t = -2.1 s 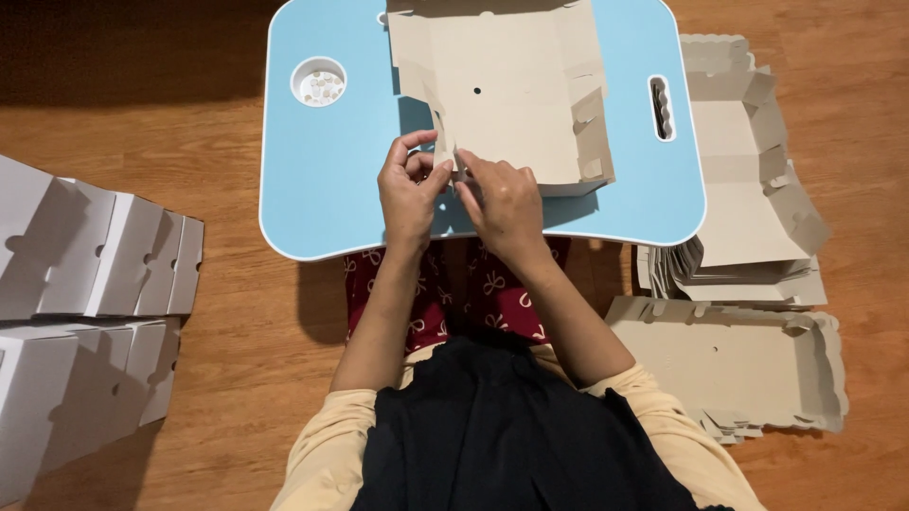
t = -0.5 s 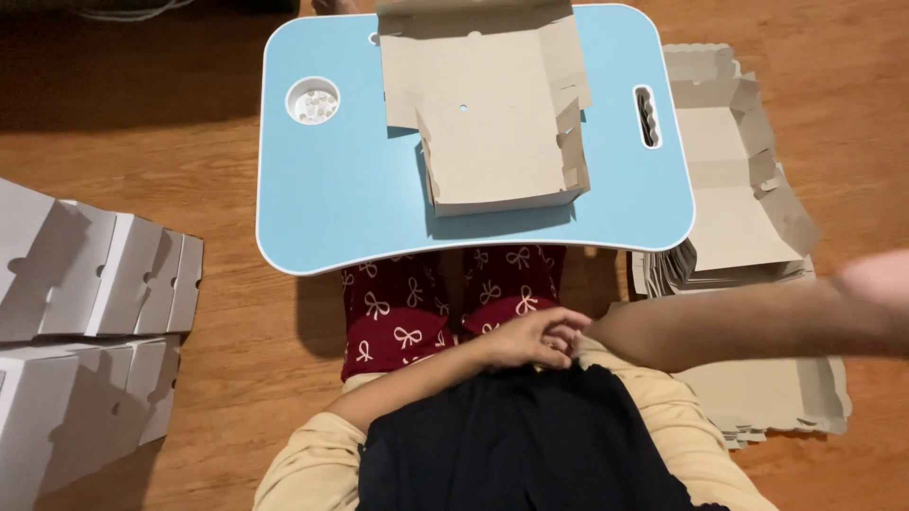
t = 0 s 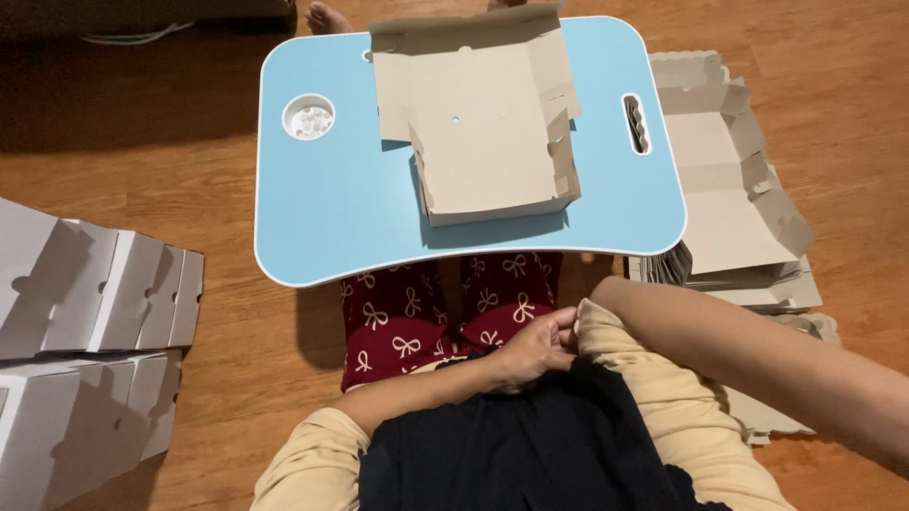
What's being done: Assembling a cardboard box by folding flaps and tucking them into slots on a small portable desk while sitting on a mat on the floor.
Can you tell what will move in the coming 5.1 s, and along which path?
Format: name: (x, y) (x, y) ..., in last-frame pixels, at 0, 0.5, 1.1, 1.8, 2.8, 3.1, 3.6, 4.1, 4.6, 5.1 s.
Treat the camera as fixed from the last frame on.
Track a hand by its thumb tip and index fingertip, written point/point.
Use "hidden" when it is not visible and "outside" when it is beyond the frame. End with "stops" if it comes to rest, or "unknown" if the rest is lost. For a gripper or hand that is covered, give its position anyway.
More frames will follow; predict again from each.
left hand: (597, 369)/(602, 323) (570, 400)/(583, 396) (377, 190)/(375, 173) (413, 139)/(383, 110) (398, 108)/(392, 94) (423, 88)/(421, 65) (551, 72)/(566, 50) (530, 89)/(527, 92) (543, 124)/(543, 111) (537, 126)/(545, 111)

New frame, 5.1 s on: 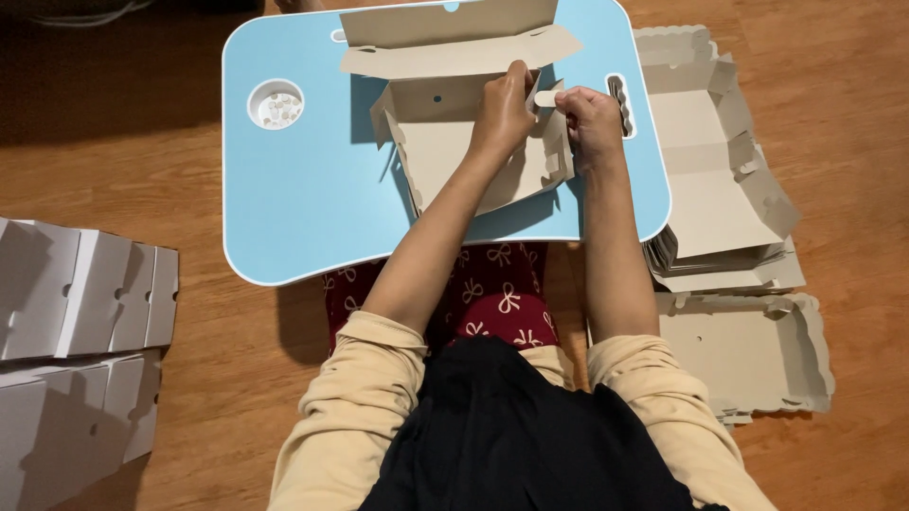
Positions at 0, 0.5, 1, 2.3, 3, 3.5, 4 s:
left hand: (519, 108)/(527, 92) (526, 106)/(529, 91) (522, 112)/(528, 121) (370, 161)/(367, 140) (384, 136)/(382, 128) (384, 130)/(392, 124) (383, 156)/(385, 132)
right hand: (558, 96)/(563, 110) (544, 101)/(554, 114) (552, 91)/(554, 99) (435, 156)/(429, 138) (404, 202)/(390, 180) (409, 191)/(407, 192) (379, 114)/(373, 94)

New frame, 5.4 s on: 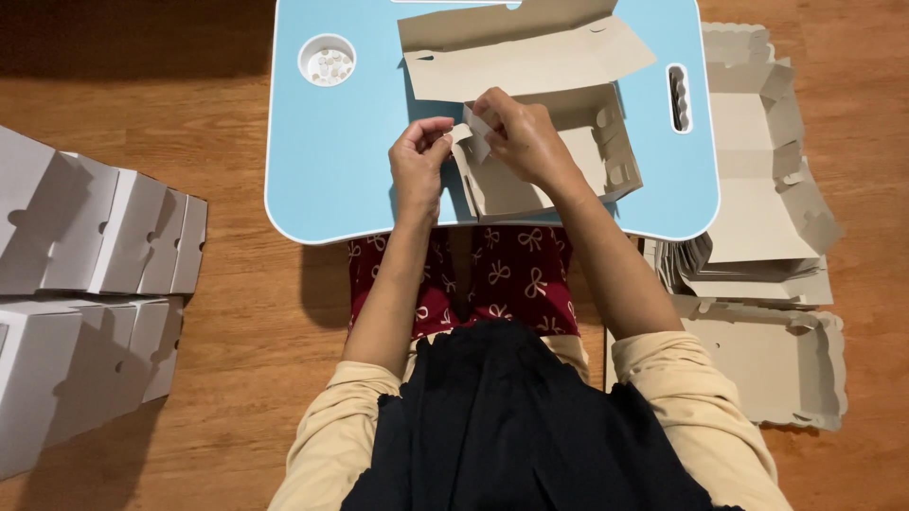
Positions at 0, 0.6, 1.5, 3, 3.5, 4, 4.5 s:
right hand: (492, 136)/(481, 119) (493, 137)/(478, 118) (491, 142)/(475, 117) (488, 142)/(471, 119) (481, 146)/(464, 123) (474, 152)/(462, 126) (473, 148)/(464, 118)

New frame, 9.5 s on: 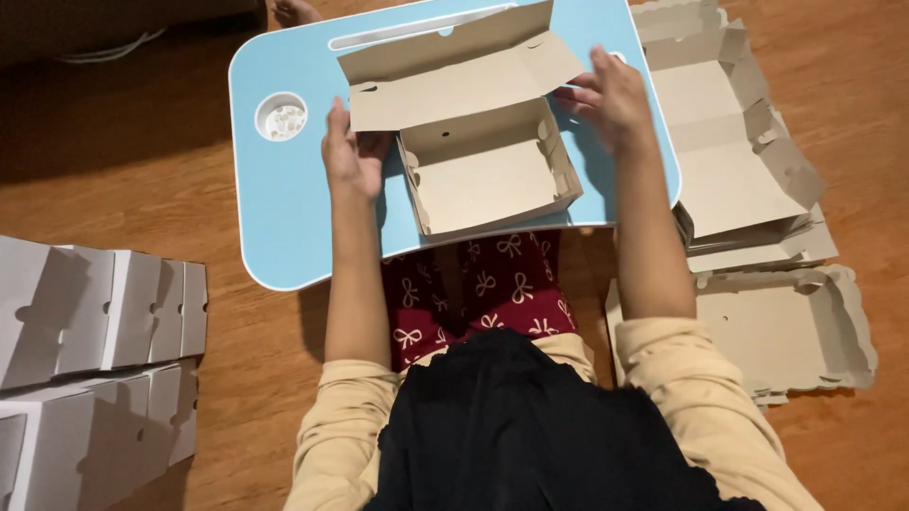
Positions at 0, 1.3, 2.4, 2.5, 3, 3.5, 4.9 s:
folding cardboard box with lid: (466, 122) (446, 160) (446, 160) (446, 160) (446, 162) (445, 152) (393, 159)
left hand: (344, 102)/(356, 102) (257, 188)/(244, 168) (209, 294)/(205, 277) (203, 301)/(197, 284) (464, 66)/(475, 33) (475, 2)/(492, 24) (482, 14)/(454, 57)
right hand: (595, 46)/(576, 61) (661, 197)/(680, 196) (653, 188)/(682, 162) (682, 161)/(716, 135) (520, 74)/(536, 87) (536, 61)/(541, 76) (497, 69)/(491, 71)

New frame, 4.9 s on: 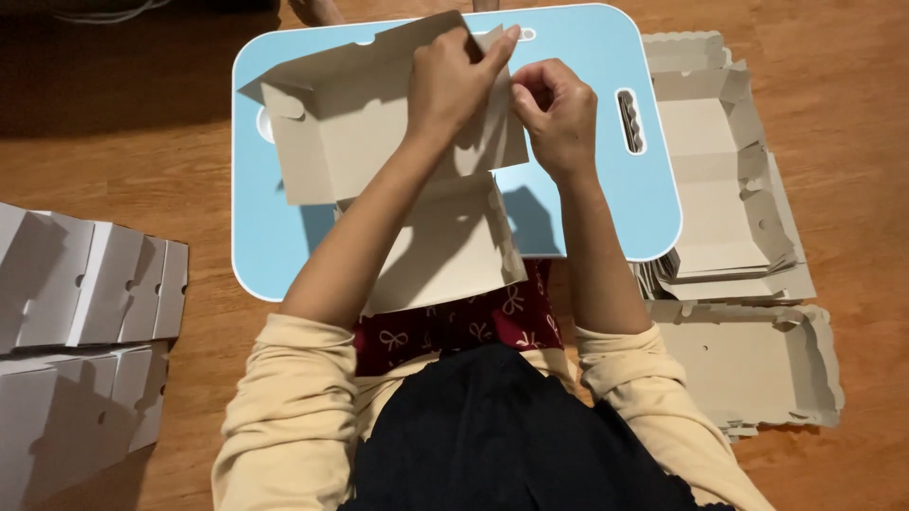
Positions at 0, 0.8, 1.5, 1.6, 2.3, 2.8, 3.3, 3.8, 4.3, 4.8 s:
folding cardboard box with lid: (405, 168) (414, 143) (398, 133) (394, 125) (400, 108) (398, 99) (392, 93) (385, 89) (384, 90) (383, 96)
left hand: (511, 34)/(476, 72) (499, 71)/(487, 57) (489, 82)/(481, 63) (488, 83)/(481, 64) (488, 85)/(484, 57) (485, 84)/(486, 70) (470, 83)/(481, 80) (469, 81)/(472, 81) (470, 82)/(476, 71) (476, 86)/(479, 69)
right hand: (519, 89)/(513, 91) (531, 75)/(518, 56) (506, 71)/(501, 74) (508, 66)/(508, 74) (507, 68)/(511, 79) (503, 69)/(503, 72) (489, 75)/(488, 76) (484, 75)/(482, 66) (485, 75)/(481, 74) (490, 79)/(490, 80)

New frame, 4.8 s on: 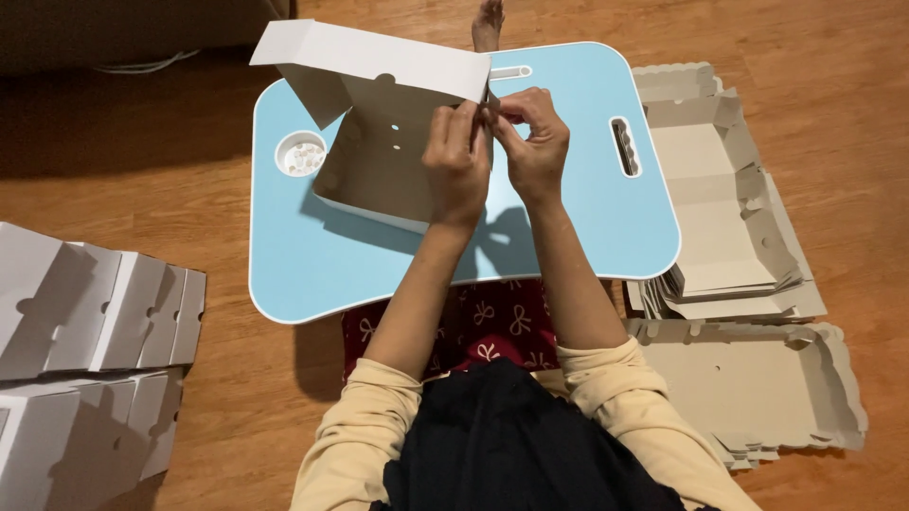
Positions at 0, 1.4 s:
folding cardboard box with lid: (391, 128) (458, 149)
left hand: (475, 117)/(477, 101) (355, 214)/(333, 191)
right hand: (487, 110)/(487, 111) (548, 82)/(546, 75)

